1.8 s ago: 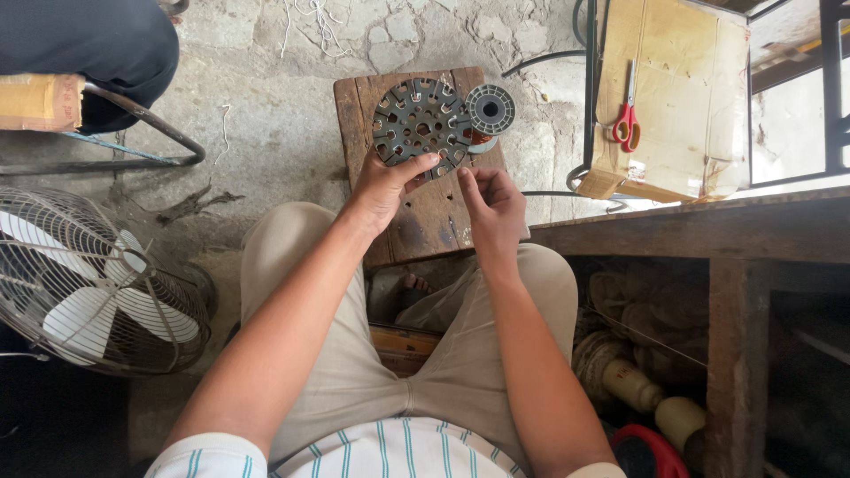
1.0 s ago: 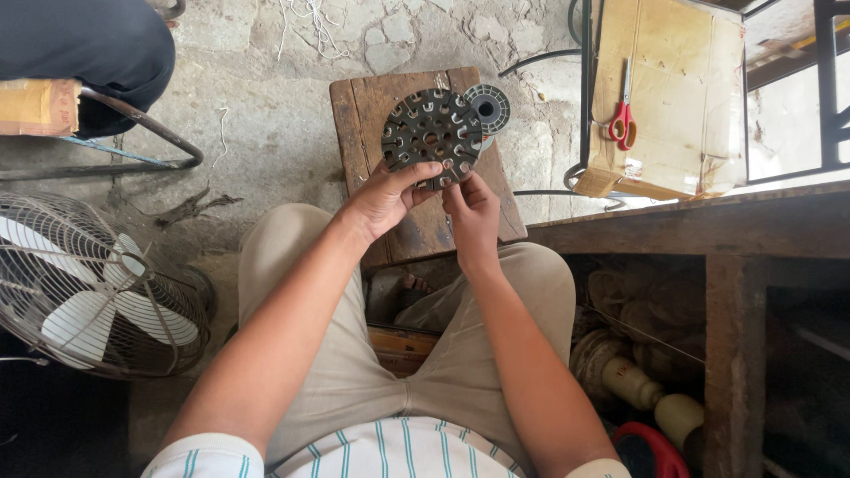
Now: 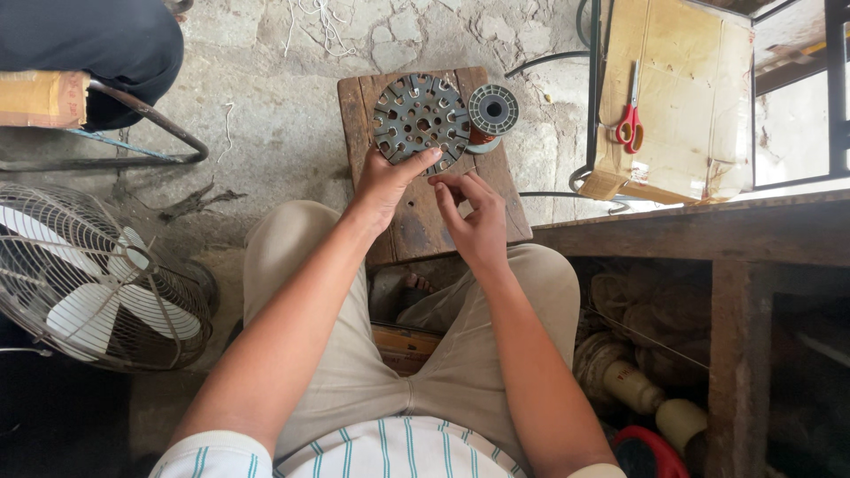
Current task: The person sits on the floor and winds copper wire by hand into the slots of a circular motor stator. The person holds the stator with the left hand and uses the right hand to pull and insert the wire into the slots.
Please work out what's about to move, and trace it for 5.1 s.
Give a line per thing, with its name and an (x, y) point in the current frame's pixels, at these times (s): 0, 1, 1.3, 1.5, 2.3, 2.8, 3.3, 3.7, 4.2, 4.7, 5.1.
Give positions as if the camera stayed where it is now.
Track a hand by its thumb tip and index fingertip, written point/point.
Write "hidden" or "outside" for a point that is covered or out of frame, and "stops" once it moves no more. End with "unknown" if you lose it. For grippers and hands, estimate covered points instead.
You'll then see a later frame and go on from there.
round slotted metal motor stator: (421, 123) (438, 137) (437, 138) (430, 136) (436, 136) (444, 141) (424, 129) stops
thin copper wire strand: (434, 178) (469, 164) (469, 163) (465, 166) (461, 180) (456, 192) (424, 182) (429, 182) stops
left hand: (435, 157)/(427, 136) (446, 168)/(438, 145) (447, 173)/(438, 146) (442, 168)/(434, 150) (440, 164)/(443, 152) (445, 171)/(451, 159) (433, 151)/(431, 147) (427, 147)/(420, 134) (424, 147)/(419, 138) stops
right hand: (438, 188)/(434, 181) (474, 169)/(469, 166) (472, 169)/(476, 174) (467, 171)/(469, 173) (457, 176)/(453, 184) (453, 188)/(450, 180) (424, 190)/(426, 187) (433, 189)/(429, 183) stops

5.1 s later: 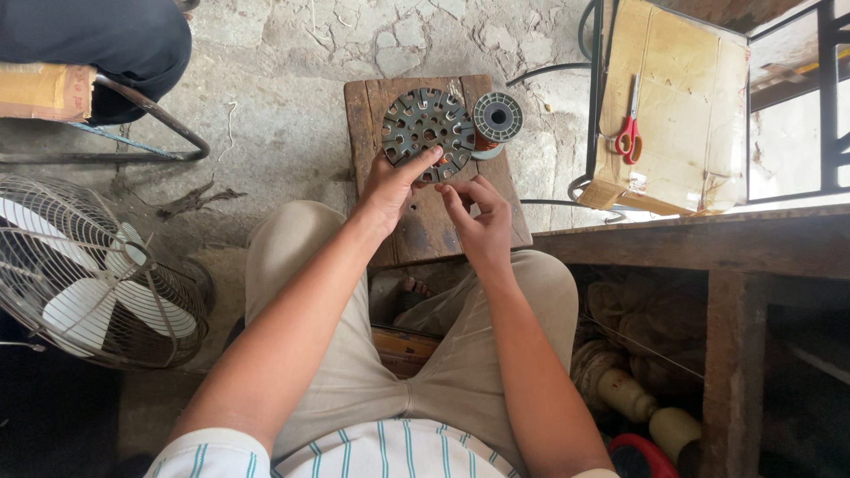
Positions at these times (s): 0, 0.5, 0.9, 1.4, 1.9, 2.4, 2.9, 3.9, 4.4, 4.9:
round slotted metal motor stator: (428, 134) (449, 141) (445, 140) (432, 133) (436, 136) (452, 147) (434, 138) (430, 134) (453, 147) (447, 149)
thin copper wire strand: (440, 186) (459, 167) (472, 167) (469, 175) (466, 176) (461, 196) (440, 187) (443, 187) (466, 175) (476, 170)
left hand: (435, 153)/(432, 146) (448, 157)/(451, 152) (453, 175)/(445, 149) (442, 164)/(435, 145) (438, 159)/(439, 149) (455, 172)/(455, 162) (442, 164)/(440, 152) (440, 156)/(436, 149) (457, 169)/(451, 153) (453, 180)/(448, 161)
right hand: (445, 192)/(441, 187) (463, 178)/(457, 168) (480, 175)/(474, 170) (469, 180)/(469, 183) (464, 180)/(462, 184) (455, 189)/(453, 180) (441, 194)/(445, 196) (447, 195)/(445, 189) (472, 179)/(468, 176) (474, 175)/(479, 173)

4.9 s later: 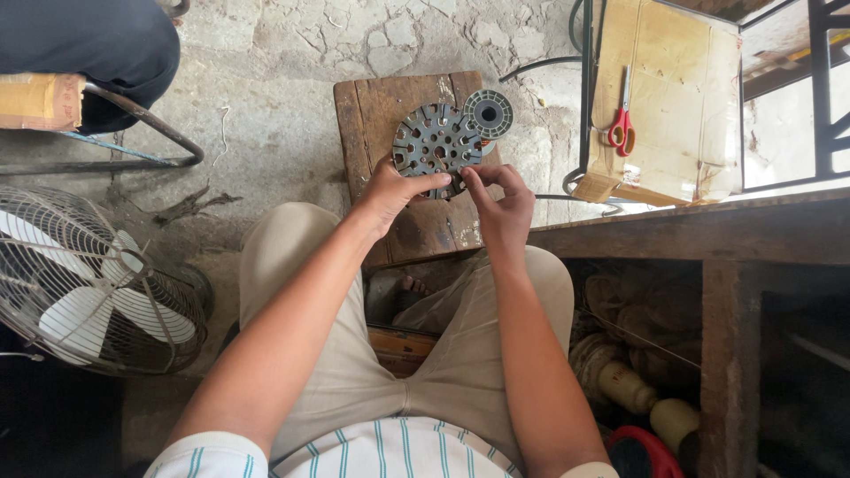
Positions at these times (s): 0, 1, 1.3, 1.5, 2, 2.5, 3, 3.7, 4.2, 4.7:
round slotted metal motor stator: (437, 149) (418, 134) (411, 129) (412, 127) (425, 142) (378, 102) (384, 110) (396, 112) (400, 111) (391, 111)
spool of copper wire: (487, 116) (487, 116) (487, 116) (487, 116) (487, 116) (487, 116) (487, 116) (514, 122) (500, 142) (496, 146)
thin copper wire strand: (465, 170) (463, 172) (459, 167) (468, 166) (481, 156) (481, 140) stops
left hand: (445, 180)/(439, 161) (429, 161)/(426, 149) (425, 156)/(418, 143) (424, 155)/(417, 146) (436, 169)/(426, 146) (389, 123)/(380, 104) (394, 137)/(387, 113) (404, 141)/(398, 112) (409, 140)/(401, 114) (399, 137)/(391, 115)
right hand: (465, 174)/(470, 172) (458, 177)/(465, 171) (456, 180)/(467, 169) (483, 171)/(492, 165) (502, 103)/(505, 100) (524, 207)/(529, 206) (507, 40)/(492, 87) (476, 109)/(484, 97) (464, 137)/(482, 113) (508, 201)/(498, 188)

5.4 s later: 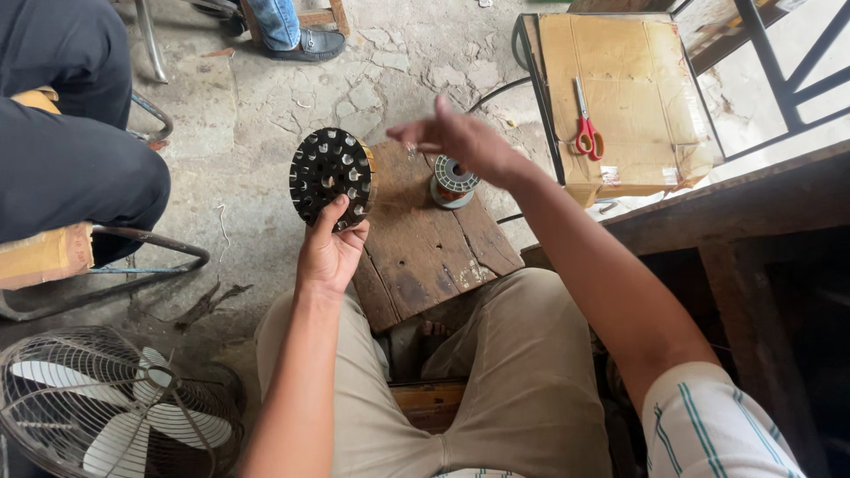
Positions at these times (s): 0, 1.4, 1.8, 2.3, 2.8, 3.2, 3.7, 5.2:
round slotted metal motor stator: (331, 179) (321, 178) (329, 178) (314, 177) (297, 171) (265, 174) (371, 198) (393, 199)
thin copper wire strand: (406, 202) (406, 202) (406, 202) (406, 202) (406, 202) hidden hidden (448, 233)
left hand: (343, 200)/(336, 184) (330, 198)/(326, 192) (337, 201)/(329, 186) (325, 198)/(322, 191) (309, 194)/(305, 185) (284, 192)/(277, 184) (386, 226)/(373, 189) (405, 224)/(397, 205)
right hand: (448, 100)/(404, 133) (476, 196)/(454, 158) (473, 122)/(495, 72) (452, 144)/(444, 99) (596, 249)/(624, 201) (597, 308)/(586, 293) (583, 312)/(568, 316) (439, 237)/(450, 250)

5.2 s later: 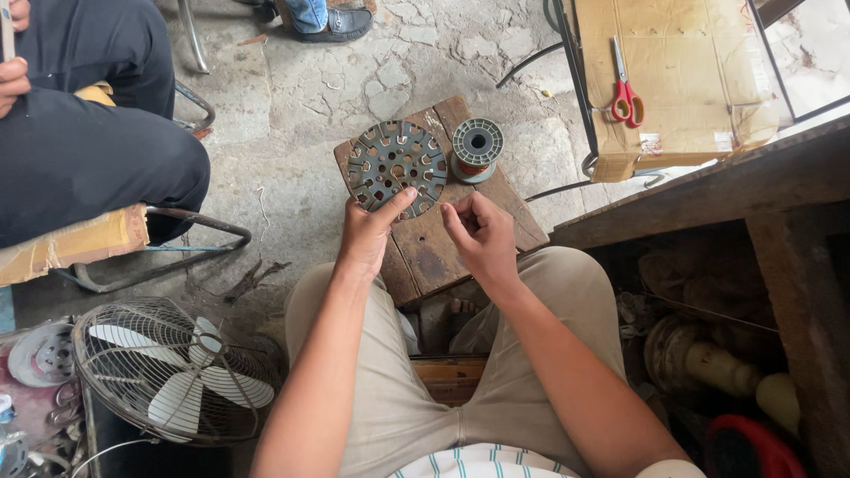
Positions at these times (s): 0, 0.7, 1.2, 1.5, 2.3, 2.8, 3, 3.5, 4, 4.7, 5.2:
round slotted metal motor stator: (397, 170) (412, 176) (407, 172) (401, 169) (409, 174) (408, 173) (417, 177) (425, 184) (405, 175) (419, 180) (417, 177)
thin copper wire strand: (442, 203) (438, 211) (420, 223) (419, 223) (425, 219) (424, 222) (432, 215) (455, 197) (449, 201) (441, 210) (429, 224)
left hand: (409, 195)/(403, 176) (414, 201)/(414, 185) (413, 198)/(408, 180) (414, 192)/(407, 178) (420, 200)/(414, 184) (419, 198)/(414, 182) (425, 203)/(421, 189) (431, 204)/(431, 196) (420, 202)/(409, 180) (425, 207)/(423, 189) (425, 206)/(424, 193)
right hand: (443, 207)/(456, 220) (440, 212)/(437, 226) (419, 227)/(421, 246) (419, 233)/(421, 237) (431, 224)/(423, 233) (433, 231)/(424, 236) (435, 220)/(423, 227) (462, 198)/(445, 212) (452, 203)/(443, 220) (439, 217)/(436, 226) (426, 229)/(426, 241)

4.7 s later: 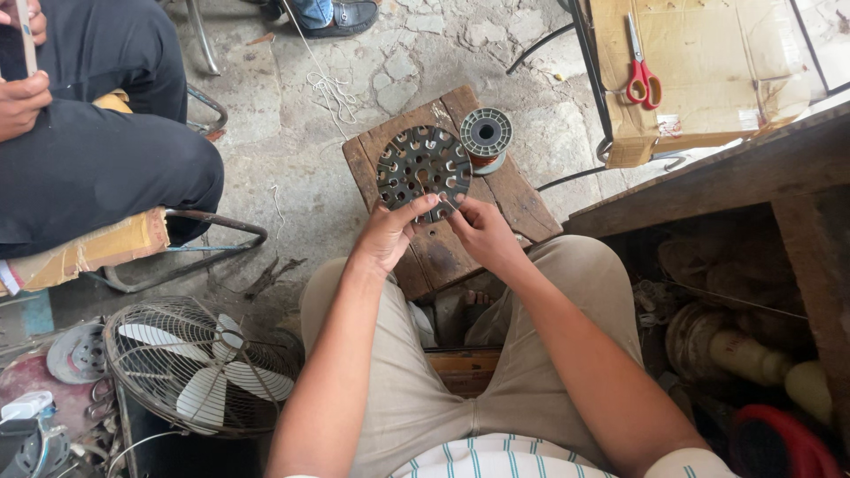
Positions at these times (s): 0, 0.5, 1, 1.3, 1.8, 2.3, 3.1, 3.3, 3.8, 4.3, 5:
round slotted metal motor stator: (424, 174) (421, 171) (404, 164) (411, 165) (433, 176) (419, 171) (408, 166) (411, 165) (434, 177) (422, 169) (410, 164)
thin copper wire strand: (449, 203) (437, 217) (431, 213) (434, 215) (461, 190) (461, 192) (447, 202) (446, 199) (464, 213) (441, 218) (430, 209)
left hand: (431, 201)/(429, 183) (430, 199)/(429, 186) (422, 190)/(410, 171) (426, 191)/(417, 173) (442, 197)/(444, 187) (433, 201)/(424, 181) (419, 191)/(413, 180) (418, 192)/(415, 178) (441, 209)/(439, 186) (434, 199)/(435, 184) (426, 188)/(418, 174)
right hand: (446, 210)/(443, 220) (433, 223)/(434, 235) (435, 224)/(429, 230) (440, 221)/(434, 233) (467, 190)/(448, 204) (463, 195)/(454, 215) (450, 205)/(446, 225) (451, 204)/(446, 222) (451, 202)/(456, 225) (437, 213)/(438, 239) (437, 220)/(431, 228)

